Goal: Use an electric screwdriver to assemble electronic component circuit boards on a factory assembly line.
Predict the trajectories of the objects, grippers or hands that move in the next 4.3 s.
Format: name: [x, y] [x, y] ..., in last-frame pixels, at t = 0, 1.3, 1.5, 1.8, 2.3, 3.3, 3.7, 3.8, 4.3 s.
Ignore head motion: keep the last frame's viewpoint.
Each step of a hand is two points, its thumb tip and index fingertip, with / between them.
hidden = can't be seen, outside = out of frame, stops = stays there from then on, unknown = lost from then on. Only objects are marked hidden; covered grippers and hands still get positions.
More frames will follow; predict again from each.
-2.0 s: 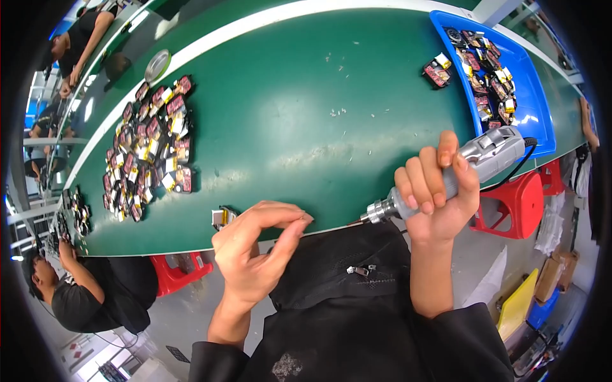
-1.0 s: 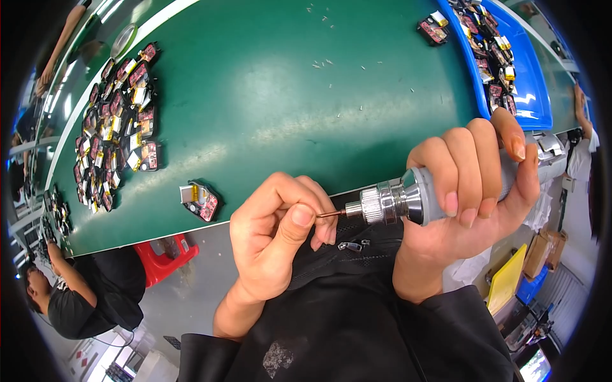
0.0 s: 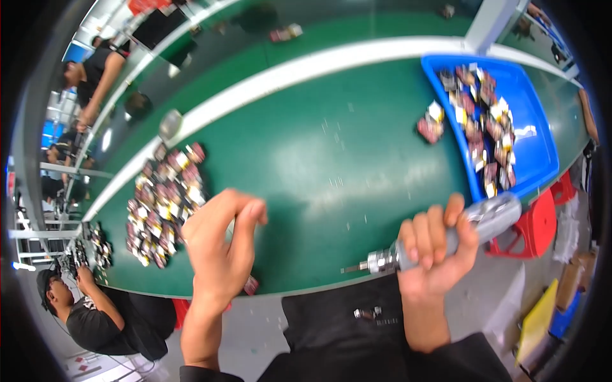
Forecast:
silver electric screwdriver: [438, 239] [427, 249] [417, 272] [393, 298] [387, 299] [399, 261] [370, 274] [381, 277] [453, 253]
black module with red circuit board and battery: [285, 33] [297, 258] [294, 271] [310, 273] [329, 280] [330, 279] [324, 280] [327, 283] [166, 250]
left hand: [254, 201]/[254, 211] [285, 261]/[302, 236] [297, 259]/[301, 240] [307, 262]/[309, 246] [323, 294]/[324, 267] [331, 293]/[330, 269] [324, 285]/[320, 273] [326, 290]/[325, 274] [199, 242]/[185, 224]
right hand: [468, 210]/[453, 221] [446, 226]/[433, 235] [432, 250]/[420, 260] [391, 289]/[384, 291] [365, 302]/[361, 302] [453, 232]/[418, 255] [372, 255]/[373, 260] [378, 272]/[379, 268] [479, 237]/[464, 243]

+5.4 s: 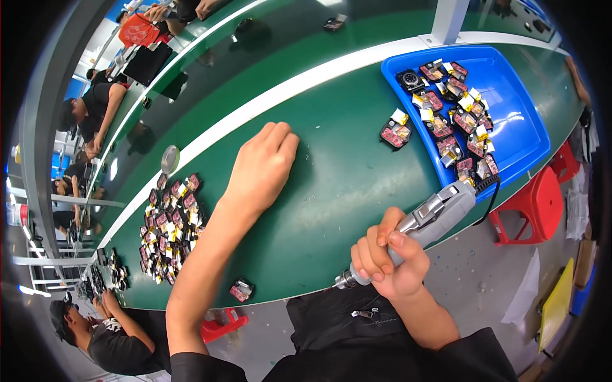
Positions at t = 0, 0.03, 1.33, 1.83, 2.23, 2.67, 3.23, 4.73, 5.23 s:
silver electric screwdriver: [406, 235] [406, 237] [387, 305] [403, 279] [421, 249] [398, 240] [407, 237] [374, 275] [364, 257]
black module with red circuit board and battery: [334, 23] [334, 23] [334, 23] [334, 23] [334, 23] [288, 39] [277, 69] [326, 276] [332, 276]
left hand: [289, 150]/[292, 142] [287, 149]/[288, 143] [310, 308]/[313, 307] [330, 292]/[325, 293] [298, 236]/[293, 220] [287, 53]/[280, 44] [260, 94]/[266, 71] [315, 292]/[316, 272] [316, 289]/[317, 273]
right hand: [396, 233]/[387, 244] [396, 233]/[387, 244] [444, 290]/[417, 299] [453, 254]/[429, 266] [436, 226]/[423, 235] [391, 233]/[382, 241] [376, 240]/[370, 248] [398, 262]/[384, 271] [398, 223]/[362, 248]

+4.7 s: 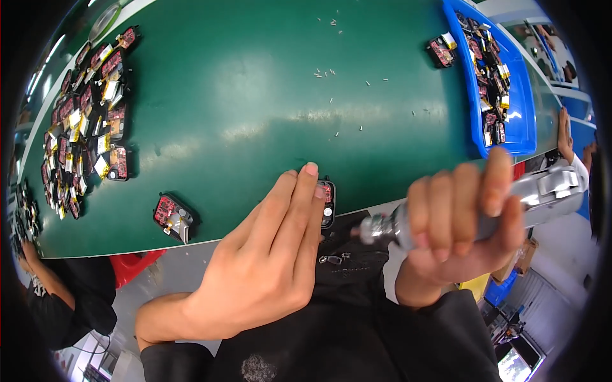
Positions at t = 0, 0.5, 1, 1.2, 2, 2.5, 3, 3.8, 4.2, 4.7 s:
silver electric screwdriver: [469, 210] [460, 179] [450, 172] [464, 185] [446, 177] [451, 174] [453, 184] [456, 245] [461, 259] [462, 217]
left hand: [293, 227]/[306, 195] [295, 222]/[308, 196] [296, 212]/[306, 187] [295, 235]/[311, 195] [256, 54]/[267, 24] [292, 27]/[306, 12] [261, 81]/[263, 71] [311, 270]/[325, 265] [318, 252]/[313, 254] [185, 233]/[170, 216]
right hand: [521, 195]/[490, 206] [547, 148]/[501, 164] [524, 149]/[470, 174] [499, 182]/[459, 177] [453, 158]/[436, 167] [449, 158]/[434, 171] [448, 167]/[434, 178] [534, 217]/[517, 234] [536, 252]/[516, 250] [519, 192]/[509, 198]

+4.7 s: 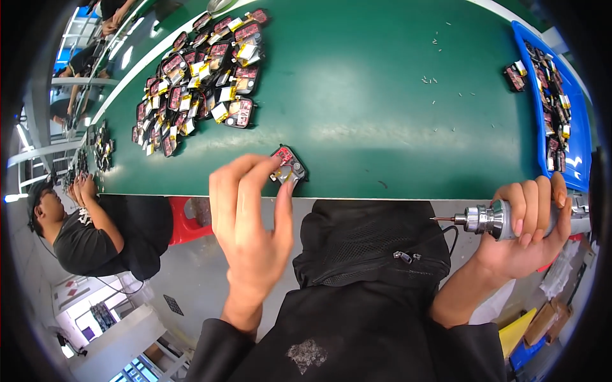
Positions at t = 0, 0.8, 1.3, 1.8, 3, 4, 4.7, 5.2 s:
silver electric screwdriver: [524, 220] [485, 222] [473, 220] [469, 215] [513, 160] [527, 149] [537, 212] [535, 239]
black module with red circuit board and battery: [287, 167] [356, 179] [396, 170] [399, 175] [409, 183] [403, 178] hidden hidden
left hand: [287, 186]/[282, 164] [350, 194]/[361, 171] [376, 174]/[399, 156] [381, 175]/[399, 162] [380, 201]/[396, 170] [370, 209]/[393, 172] [455, 72]/[475, 46] [497, 81]/[527, 69]
right hand: [569, 201]/[561, 205] [516, 201]/[500, 207] [485, 201]/[470, 208] [459, 200]/[444, 207] [579, 129]/[549, 129] [553, 159]/[535, 154] [555, 230]/[526, 176] [550, 258]/[519, 204]

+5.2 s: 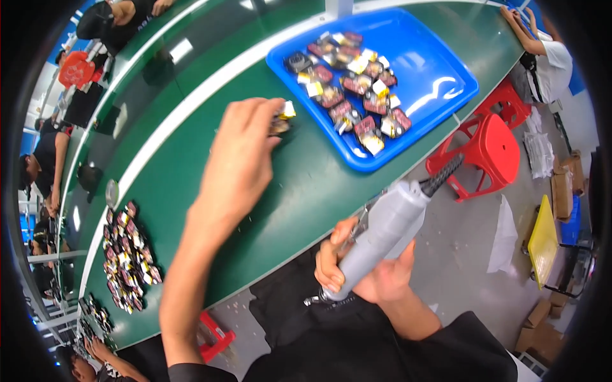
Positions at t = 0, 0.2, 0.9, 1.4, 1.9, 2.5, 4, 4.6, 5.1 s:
silver electric screwdriver: [375, 241] [366, 233] [261, 295] [253, 286] [249, 305] [215, 259] [196, 276] [187, 282] [224, 286]
black module with red circuit board and battery: [280, 119] [214, 225] [204, 278] [217, 277] [219, 279] [217, 280] [229, 276] [223, 281] [212, 282]
left hand: [265, 145]/[275, 108] [204, 243]/[213, 208] [206, 286]/[201, 268] [224, 286]/[216, 271] [231, 291]/[218, 273] [236, 292]/[222, 271] [252, 289]/[228, 276] [248, 292]/[226, 276] [241, 290]/[221, 272]
right hand: [422, 234]/[328, 232] [425, 227]/[314, 228] [267, 313]/[242, 280] [240, 290]/[234, 278] [248, 313]/[250, 301] [189, 237]/[184, 250] [163, 267]/[176, 282] [152, 267]/[170, 281] [187, 301]/[187, 279]

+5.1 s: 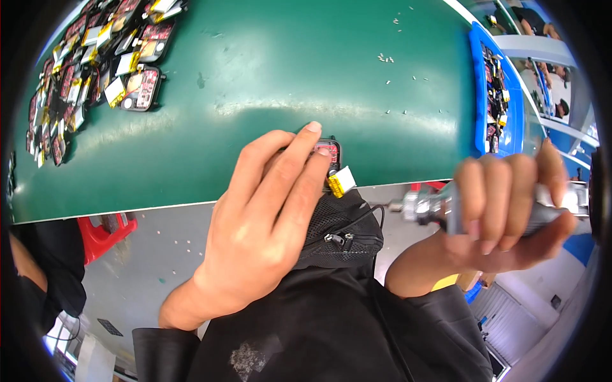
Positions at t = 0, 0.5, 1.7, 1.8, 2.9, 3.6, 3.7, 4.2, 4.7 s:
silver electric screwdriver: [497, 205] [436, 216] [487, 251] [485, 255] [482, 235] [480, 236] [479, 240] [483, 231] [455, 208]
black module with red circuit board and battery: [330, 162] [322, 158] [507, 126] [510, 127] [538, 137] stops
black module with red circuit board and battery: hidden hidden [570, 84] [570, 84] [570, 84] [501, 11] [497, 10] [541, 57] [380, 170]
left hand: [300, 190]/[320, 152] [299, 182]/[336, 146] [525, 146]/[532, 140] [524, 144]/[531, 137] [516, 128]/[525, 124] outside outside [423, 9]/[455, 8] [309, 183]/[333, 154]
right hand: [566, 226]/[553, 195] [414, 214]/[405, 207] [484, 240]/[485, 236] [484, 240]/[483, 238] [478, 223]/[478, 221] [477, 224]/[474, 223] [475, 231]/[473, 229] [480, 220]/[473, 218] [440, 201]/[436, 196]

